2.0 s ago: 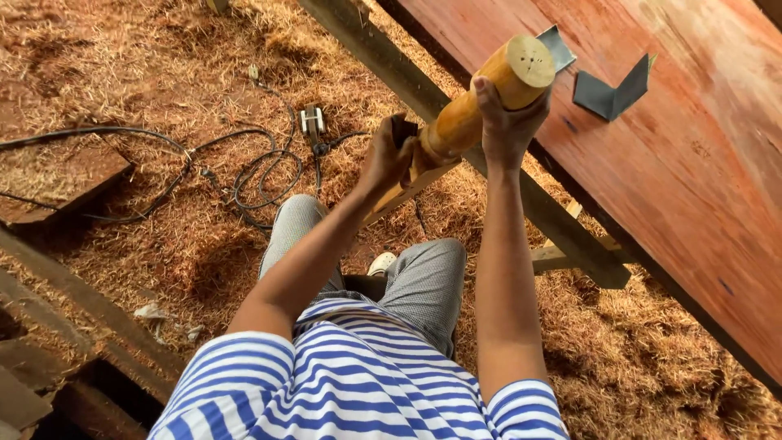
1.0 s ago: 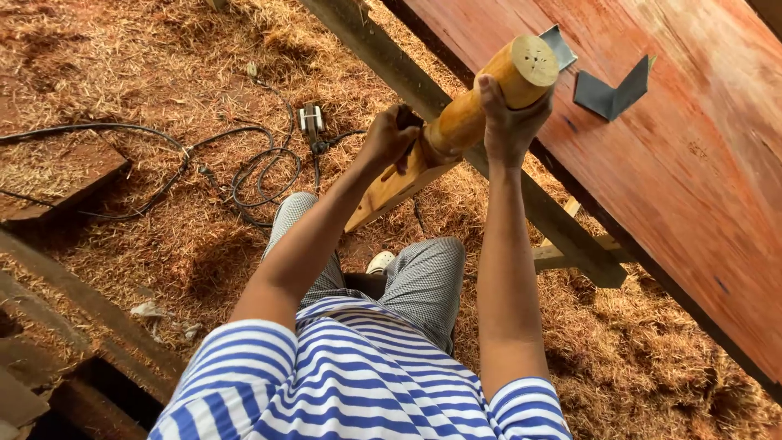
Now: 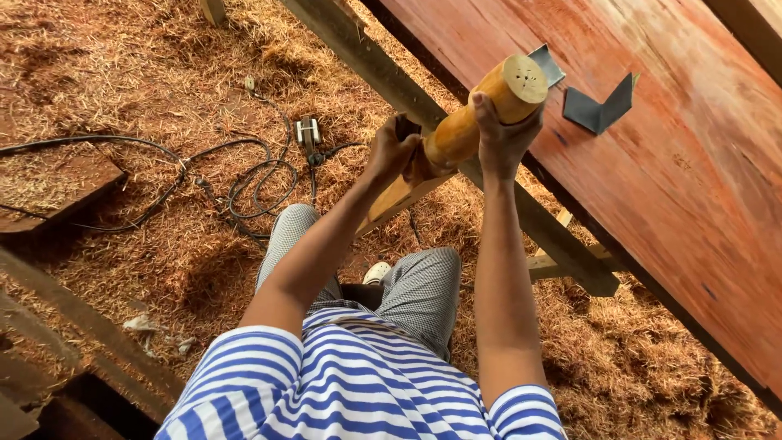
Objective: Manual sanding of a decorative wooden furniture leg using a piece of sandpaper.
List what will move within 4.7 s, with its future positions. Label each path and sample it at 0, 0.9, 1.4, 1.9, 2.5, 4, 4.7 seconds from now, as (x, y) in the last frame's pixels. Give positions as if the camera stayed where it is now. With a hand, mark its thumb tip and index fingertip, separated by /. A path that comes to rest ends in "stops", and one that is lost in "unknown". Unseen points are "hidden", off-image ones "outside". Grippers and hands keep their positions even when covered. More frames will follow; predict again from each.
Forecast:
turned wooden furniture leg: (452, 138) (456, 141) (457, 142) (466, 168) (482, 183) (491, 176) (488, 175)
small folded dark sandpaper: (406, 128) (404, 128) (402, 122) (401, 164) (440, 185) (440, 160) (441, 164)
left hand: (414, 137)/(403, 115) (413, 136)/(401, 112) (412, 127)/(406, 118) (410, 172)/(405, 157) (445, 194)/(439, 170) (449, 170)/(444, 149) (446, 174)/(437, 150)
right hand: (479, 95)/(515, 75) (482, 96)/(523, 77) (485, 101)/(525, 77) (520, 144)/(537, 107) (545, 171)/(572, 133) (543, 155)/(560, 131) (543, 154)/(556, 131)

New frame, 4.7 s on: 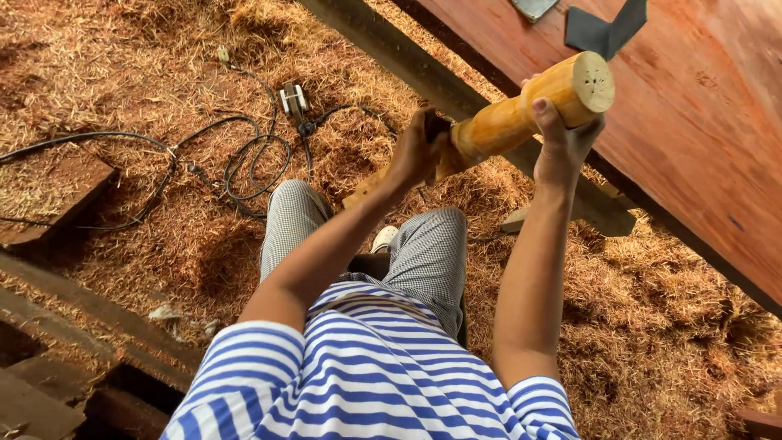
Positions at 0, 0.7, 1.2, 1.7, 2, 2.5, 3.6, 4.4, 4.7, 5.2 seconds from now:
turned wooden furniture leg: (481, 134) (473, 179) (449, 177) (466, 171) (463, 159) (470, 131) stops
small folded dark sandpaper: (435, 126) (401, 162) (409, 160) (404, 159) (408, 154) (410, 140) (427, 118) (431, 99) (423, 128) (422, 126)
left hand: (441, 136)/(429, 110) (409, 165)/(408, 164) (416, 166)/(413, 158) (413, 161)/(412, 154) (417, 160)/(412, 149) (419, 143)/(410, 129) (434, 121)/(425, 93) (435, 110)/(424, 76) (431, 131)/(418, 94) (430, 130)/(415, 99)
right hand: (539, 103)/(554, 73) (564, 170)/(578, 109) (556, 178)/(537, 112) (548, 147)/(571, 117) (551, 137)/(580, 92) (530, 87)/(581, 51) (534, 94)/(560, 60) (532, 91)/(562, 56) (528, 94)/(556, 59) (532, 93)/(547, 57)

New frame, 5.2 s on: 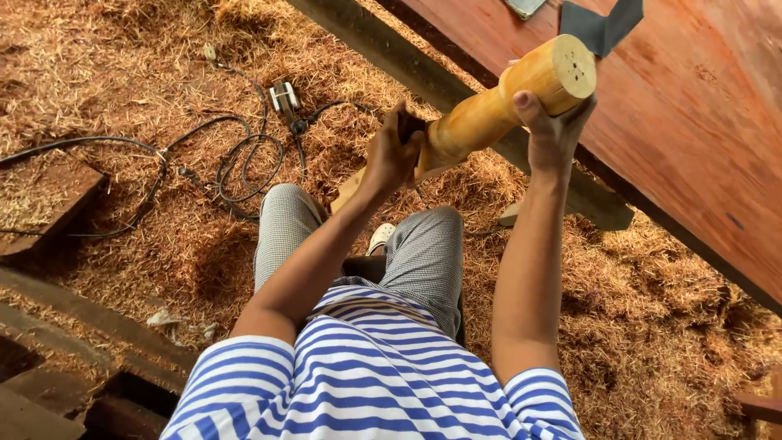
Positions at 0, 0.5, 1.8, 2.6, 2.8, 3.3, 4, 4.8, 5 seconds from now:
turned wooden furniture leg: (463, 128) (465, 132) (471, 131) (478, 133) (477, 132) (480, 132) (478, 135) (471, 130) (467, 131)
small folded dark sandpaper: (411, 126) (420, 121) (413, 108) (423, 130) (434, 108) (431, 112) (416, 132) (416, 111) (412, 132)
left hand: (419, 130)/(403, 98) (426, 130)/(420, 101) (425, 119)/(422, 108) (432, 138)/(427, 112) (440, 117)/(438, 112) (439, 122)/(439, 116) (428, 136)/(423, 112) (424, 125)/(415, 99) (421, 134)/(407, 103)
right hand: (523, 95)/(538, 56) (532, 114)/(536, 57) (541, 120)/(543, 60) (542, 119)/(549, 57) (544, 115)/(552, 52) (545, 117)/(553, 55) (542, 123)/(551, 59) (526, 101)/(550, 54) (524, 97)/(550, 54)

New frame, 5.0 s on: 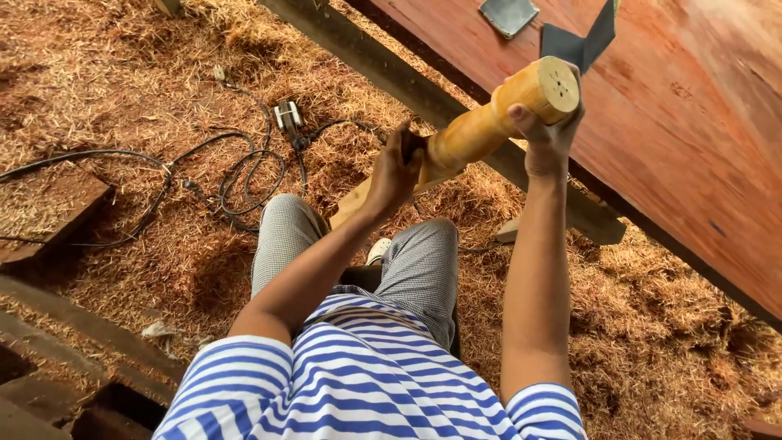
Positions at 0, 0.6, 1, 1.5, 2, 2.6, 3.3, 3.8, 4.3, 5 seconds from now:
small folded dark sandpaper: (412, 144) (409, 124) (412, 134) (412, 128) (415, 124) (417, 120) (408, 141) (414, 126) (414, 131) (418, 134)
left hand: (420, 146)/(407, 117) (418, 128)/(402, 101) (421, 141)/(406, 114) (421, 136)/(408, 109) (423, 133)/(413, 108) (424, 128)/(418, 111) (418, 147)/(408, 125) (427, 133)/(405, 98) (422, 141)/(421, 130) (425, 139)/(415, 126)

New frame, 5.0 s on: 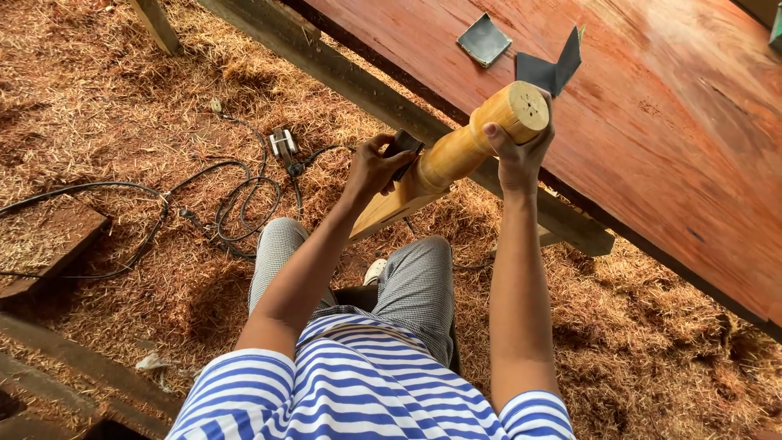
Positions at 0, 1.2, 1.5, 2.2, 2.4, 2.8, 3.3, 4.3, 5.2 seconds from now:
turned wooden furniture leg: (450, 158) (451, 164) (457, 160) (483, 175) (490, 179) (499, 185) (513, 186) stops
small folded dark sandpaper: (404, 150) (406, 163) (415, 143) (438, 166) (443, 170) (437, 177) (455, 166) (455, 159) (457, 156)
left hand: (411, 155)/(401, 143) (413, 168)/(409, 160) (418, 148)/(415, 135) (444, 170)/(439, 160) (447, 178)/(443, 167) (440, 182)/(437, 175) (457, 174)/(453, 163) (459, 167)/(453, 157) (459, 166)/(455, 157)
right hand: (490, 125)/(514, 95) (486, 88)/(505, 103) (504, 79)/(513, 95) (557, 114)/(555, 121) (569, 123)/(565, 130) (583, 125)/(579, 132) (581, 131)/(582, 135) (578, 126)/(571, 134) (559, 126)/(555, 139)

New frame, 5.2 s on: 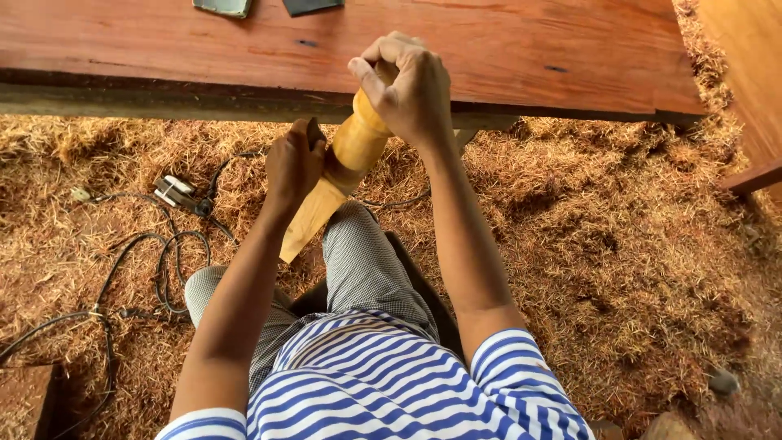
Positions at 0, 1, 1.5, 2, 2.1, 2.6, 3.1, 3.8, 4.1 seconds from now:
small folded dark sandpaper: (314, 133) (309, 148) (312, 152) (311, 149) (304, 167) (305, 169) (308, 166) (318, 151) (319, 160)
left hand: (321, 142)/(312, 135) (316, 154)/(307, 147) (318, 157)/(310, 151) (317, 155)/(310, 150) (314, 168)/(307, 165) (314, 172)/(309, 167) (316, 167)/(312, 163) (327, 156)/(317, 147) (325, 162)/(320, 158)
right hand: (358, 61)/(368, 74) (359, 65)/(368, 79) (361, 66)/(370, 80) (360, 65)/(370, 78) (360, 66)/(371, 80) (360, 68)/(370, 80) (366, 66)/(375, 77) (390, 52)/(393, 66) (390, 56)/(389, 66)

